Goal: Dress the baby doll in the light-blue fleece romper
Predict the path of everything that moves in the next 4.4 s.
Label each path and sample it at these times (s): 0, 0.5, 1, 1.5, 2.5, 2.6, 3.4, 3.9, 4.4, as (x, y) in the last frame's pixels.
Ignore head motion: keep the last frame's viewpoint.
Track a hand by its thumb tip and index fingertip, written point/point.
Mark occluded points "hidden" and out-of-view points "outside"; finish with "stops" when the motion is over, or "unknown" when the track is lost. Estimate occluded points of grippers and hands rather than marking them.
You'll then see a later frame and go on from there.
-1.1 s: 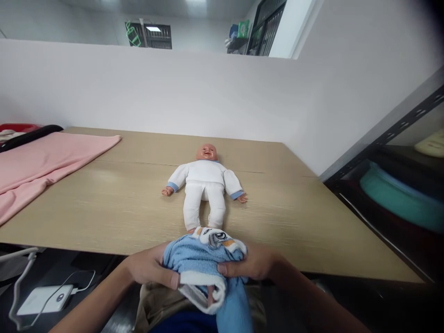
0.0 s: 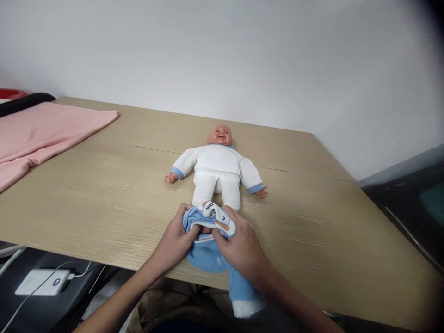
light-blue fleece romper: (212, 242) (205, 254) (212, 249) (216, 224) (223, 235) (225, 235) (231, 244) (234, 247) (235, 243)
left hand: (200, 221)/(198, 216) (194, 240)/(195, 235) (191, 239)/(192, 217) (195, 225)/(201, 210) (235, 227)/(231, 215) (235, 225)/(233, 223) (227, 254)/(225, 234) (220, 248)/(230, 237) (243, 237)/(246, 229)
right hand: (217, 227)/(218, 224) (212, 243)/(207, 227) (213, 242)/(208, 221) (215, 221)/(209, 212) (234, 218)/(233, 218) (236, 220)/(231, 221) (251, 271)/(223, 247) unknown

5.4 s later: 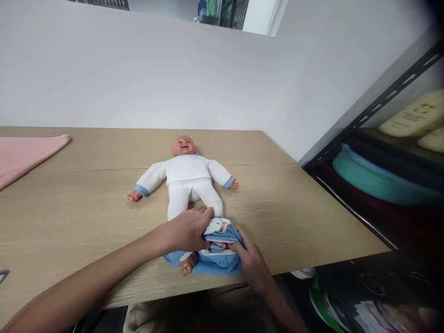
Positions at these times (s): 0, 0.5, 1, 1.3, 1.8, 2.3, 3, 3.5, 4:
light-blue fleece romper: (214, 252) (211, 234) (206, 226) (204, 223) (198, 216) (195, 206) (193, 206) (191, 196) (193, 199)
baby doll in white outfit: (189, 179) (191, 179) (189, 180) (189, 180) (189, 180) (191, 182) (191, 188) (190, 181) (192, 182)
left hand: (207, 245)/(212, 228) (211, 232)/(214, 212) unknown
right hand: (229, 237)/(224, 233) (229, 230)/(230, 215) (224, 228)/(221, 215) (222, 197)/(222, 201) (212, 189)/(213, 190) (205, 179)/(208, 181) (213, 187)/(211, 188) (203, 171)/(202, 169) (214, 176)/(208, 177)

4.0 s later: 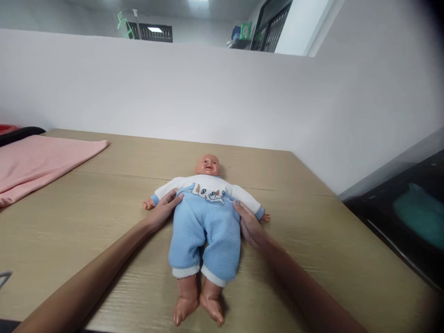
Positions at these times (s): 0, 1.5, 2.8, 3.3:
left hand: (184, 195)/(186, 196) (182, 192)/(186, 190) (179, 194)/(180, 196) (172, 202)/(174, 200)

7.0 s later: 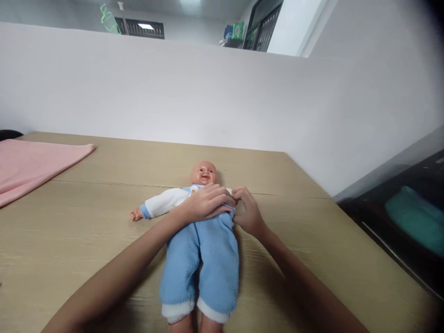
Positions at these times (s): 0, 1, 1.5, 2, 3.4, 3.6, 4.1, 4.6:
left hand: (233, 211)/(233, 207) (225, 195)/(222, 196) (221, 191)/(220, 189) (213, 191)/(217, 187) (174, 215)/(173, 217) (172, 211)/(173, 219) (176, 223)/(172, 224) (179, 213)/(175, 219)
right hand: (227, 208)/(233, 206) (235, 199)/(236, 203) (229, 195)/(230, 199) (227, 189)/(225, 194) (226, 214)/(227, 220) (232, 211)/(231, 218) (230, 213)/(231, 215) (228, 209)/(231, 212)

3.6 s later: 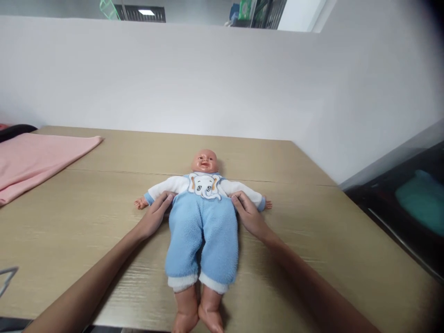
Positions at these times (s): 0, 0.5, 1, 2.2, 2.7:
left hand: (175, 195)/(176, 203) (179, 205)/(176, 207) (182, 196)/(178, 202) (182, 196)/(181, 201) (173, 201)/(179, 195)
right hand: (232, 195)/(232, 202) (230, 196)/(232, 200) (228, 193)/(232, 197) (233, 194)/(234, 203) (249, 198)/(252, 185)

